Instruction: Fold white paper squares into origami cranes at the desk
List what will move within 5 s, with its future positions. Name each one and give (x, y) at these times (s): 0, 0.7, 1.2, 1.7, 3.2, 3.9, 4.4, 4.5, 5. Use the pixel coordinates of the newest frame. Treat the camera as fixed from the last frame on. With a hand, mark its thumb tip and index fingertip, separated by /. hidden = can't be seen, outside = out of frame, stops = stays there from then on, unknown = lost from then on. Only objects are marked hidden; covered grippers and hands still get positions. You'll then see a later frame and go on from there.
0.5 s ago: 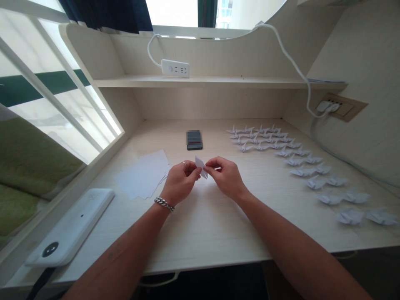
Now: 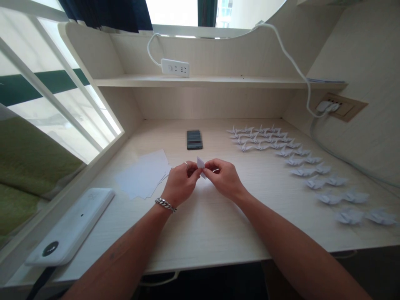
partly folded white paper crane: (201, 167) (202, 165) (201, 164) (202, 161) (205, 162) (201, 167) (202, 171) (201, 170) (203, 176)
left hand: (202, 170)/(201, 172) (201, 167)/(197, 164) (201, 168)/(200, 168) (200, 166)/(203, 166) (203, 167)/(202, 163) (202, 167)/(195, 162) (204, 167)/(201, 170) (203, 166)/(200, 169) (207, 169)/(203, 174)
right hand: (204, 170)/(203, 169) (204, 168)/(202, 167) (203, 168)/(201, 168) (203, 166)/(199, 162) (203, 163)/(203, 163) (200, 167)/(200, 165) stops

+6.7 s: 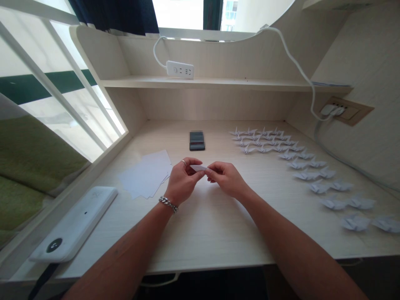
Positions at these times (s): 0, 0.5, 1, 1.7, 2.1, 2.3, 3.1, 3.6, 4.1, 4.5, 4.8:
partly folded white paper crane: (200, 168) (200, 168) (201, 168) (203, 165) (205, 167) (206, 167) (206, 167) (208, 170) (209, 173) stops
left hand: (207, 171)/(201, 164) (204, 167)/(197, 160) (208, 170)/(205, 170) (207, 167)/(202, 166) (207, 169)/(200, 165) (207, 169)/(200, 165) (211, 169)/(205, 165) (213, 173)/(208, 169) (212, 174)/(207, 170) stops
right hand: (204, 171)/(205, 175) (201, 172)/(205, 179) (202, 170)/(203, 176) (204, 167)/(203, 173) (205, 168)/(209, 167) (205, 168)/(209, 166) (205, 168)/(210, 165) (207, 170)/(207, 168) (209, 173)/(209, 169) (210, 173)/(210, 169) (212, 170)/(209, 169)

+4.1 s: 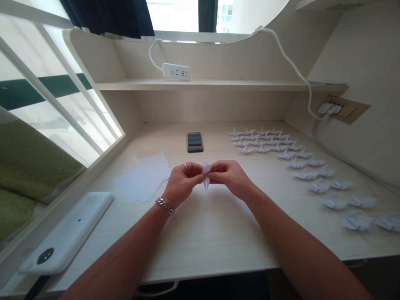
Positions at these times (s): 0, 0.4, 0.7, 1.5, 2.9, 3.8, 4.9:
left hand: (210, 176)/(206, 172) (207, 175)/(205, 172) (207, 177)/(206, 175) (208, 175)/(206, 172) (208, 172)/(199, 167) stops
right hand: (207, 175)/(207, 171) (208, 176)/(208, 171) (210, 172)/(207, 172) (206, 175)/(207, 172) (205, 170)/(210, 164) (206, 169)/(212, 163) (204, 168)/(205, 169)

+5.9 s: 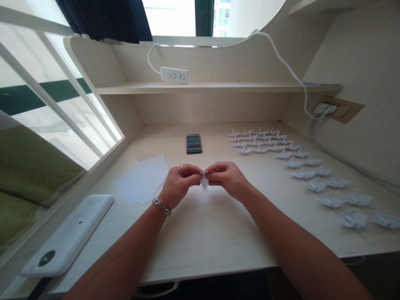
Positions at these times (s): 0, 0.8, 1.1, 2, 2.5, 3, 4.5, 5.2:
partly folded white paper crane: (204, 180) (204, 177) (203, 177) (202, 180) (203, 175) (202, 178) (202, 171) (200, 165)
left hand: (204, 176)/(203, 174) (205, 174)/(204, 171) (205, 174)/(204, 174) (203, 175)/(202, 177) (204, 172)/(202, 171) (202, 173)/(201, 174) (202, 168)/(197, 169) (201, 170)/(199, 166)

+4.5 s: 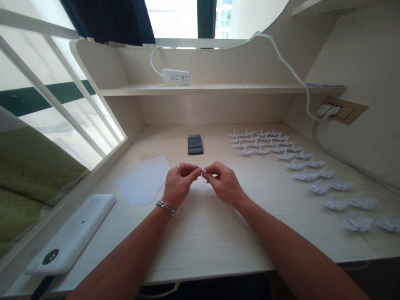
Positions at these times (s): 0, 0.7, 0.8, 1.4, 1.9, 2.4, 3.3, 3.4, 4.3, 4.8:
left hand: (203, 169)/(197, 170) (202, 171)/(200, 167) (202, 171)/(200, 168) (204, 170)/(200, 168) (204, 171)/(201, 168) (204, 171)/(202, 170) (204, 172)/(200, 169) (205, 172)/(199, 168) (208, 176)/(202, 169) (204, 170)/(202, 170)
right hand: (202, 172)/(203, 173) (201, 172)/(200, 169) (201, 172)/(200, 169) (202, 171)/(201, 170) (200, 174)/(201, 169) (201, 171)/(202, 168) (203, 170)/(207, 165) (203, 171)/(207, 164) (206, 170)/(211, 164) (199, 177)/(204, 169)

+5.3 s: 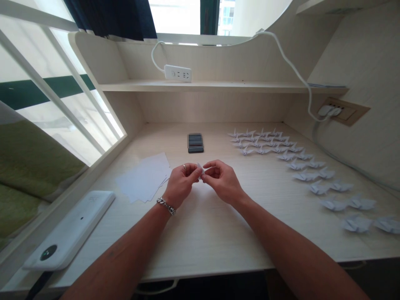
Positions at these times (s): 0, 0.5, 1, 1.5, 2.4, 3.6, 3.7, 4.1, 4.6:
partly folded white paper crane: (201, 171) (200, 171) (202, 172) (203, 175) (204, 180) (201, 174) stops
left hand: (206, 169)/(203, 174) (201, 168)/(202, 169) (205, 170)/(202, 171) (206, 170)/(204, 171) (210, 174)/(207, 181) (205, 171)/(202, 174) (205, 170)/(203, 173) (207, 169)/(204, 172) (207, 168)/(202, 175)
right hand: (200, 176)/(204, 169) (202, 175)/(203, 172) (206, 171)/(204, 169) (206, 173)/(206, 168) (208, 180)/(208, 179) (206, 173)/(201, 174) (205, 172)/(202, 172) (206, 171)/(205, 174) (205, 172)/(205, 176)

